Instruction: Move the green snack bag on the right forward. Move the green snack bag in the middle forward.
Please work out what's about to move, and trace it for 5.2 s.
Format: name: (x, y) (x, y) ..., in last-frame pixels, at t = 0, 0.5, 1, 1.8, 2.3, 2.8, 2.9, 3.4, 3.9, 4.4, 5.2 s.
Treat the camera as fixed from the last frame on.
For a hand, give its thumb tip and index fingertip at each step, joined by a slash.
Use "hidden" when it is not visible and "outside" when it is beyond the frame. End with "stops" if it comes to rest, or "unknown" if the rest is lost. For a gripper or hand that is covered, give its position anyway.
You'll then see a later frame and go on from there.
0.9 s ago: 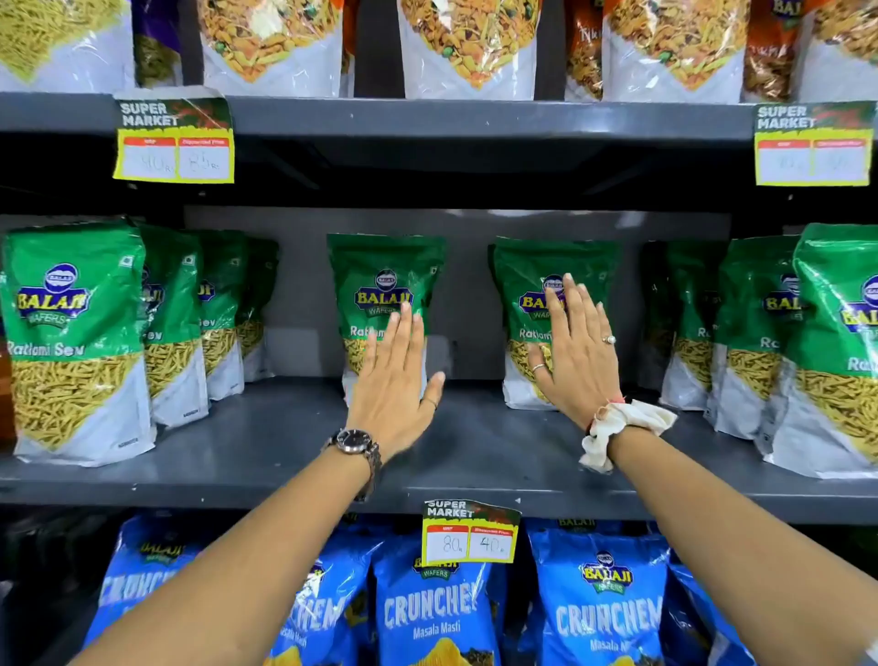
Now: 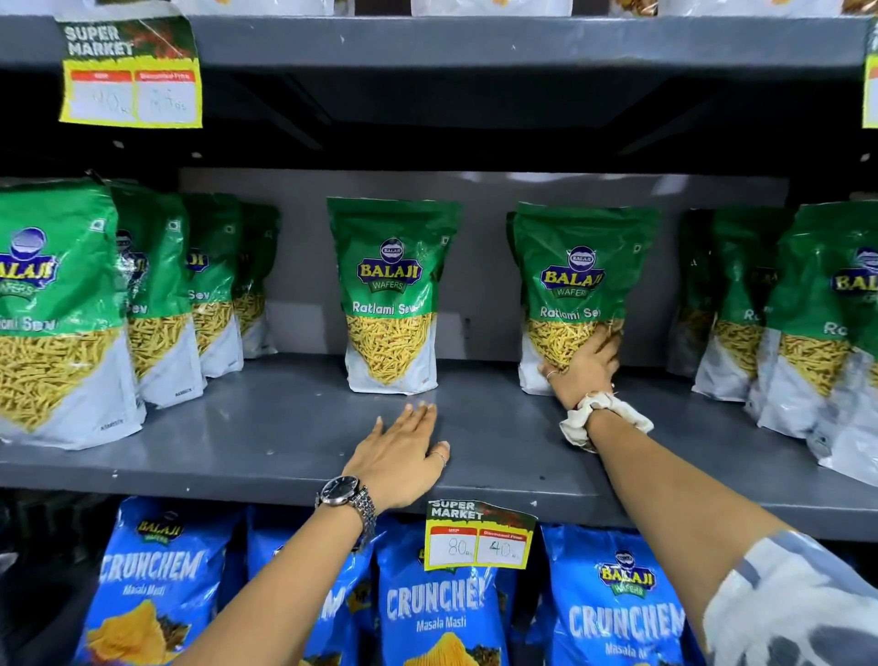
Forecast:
green Balaji Ratlami Sev bag: (576, 299) (586, 304) (629, 319) (649, 325) (653, 321) stops
green Balaji Ratlami Sev bag: (391, 295) (391, 295) (391, 295) (391, 295) (391, 295) (391, 295) (391, 295) (396, 294) (403, 293) (400, 295) (369, 314)
left hand: (445, 441)/(432, 399) (446, 440)/(440, 412) (445, 441)/(440, 413) (444, 441)/(439, 415) (376, 436)/(377, 420) (233, 421)/(249, 404) (229, 430)/(248, 412) (230, 436)/(256, 412) stops
right hand: (539, 369)/(606, 329) (553, 380)/(615, 333) (590, 418)/(663, 358) (608, 432)/(691, 368) (552, 415)/(590, 356) (374, 381)/(415, 340) (354, 376)/(404, 338) (330, 361)/(418, 330) (352, 368)/(427, 329) (342, 363)/(426, 322) (305, 407)/(397, 340)

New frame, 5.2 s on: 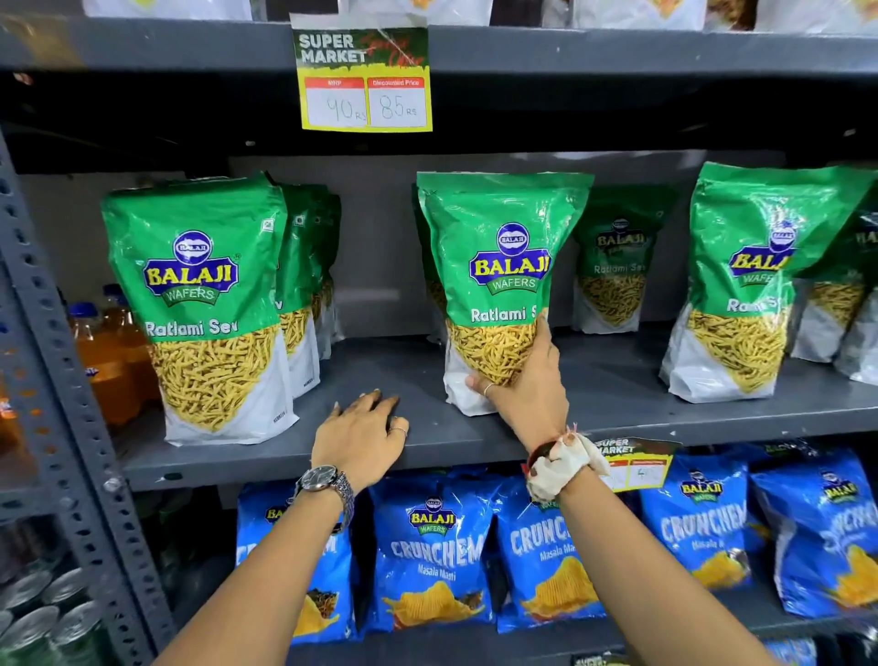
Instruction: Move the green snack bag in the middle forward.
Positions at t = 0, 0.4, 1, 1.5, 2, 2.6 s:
green Balaji Ratlami Sev bag: (499, 293) (508, 302) (513, 305) (509, 302) (493, 293) (494, 294)
right hand: (468, 380)/(541, 313) (472, 402)/(556, 326) (468, 408)/(567, 344) (475, 416)/(530, 362) (455, 400)/(505, 350) (460, 399)/(510, 348)

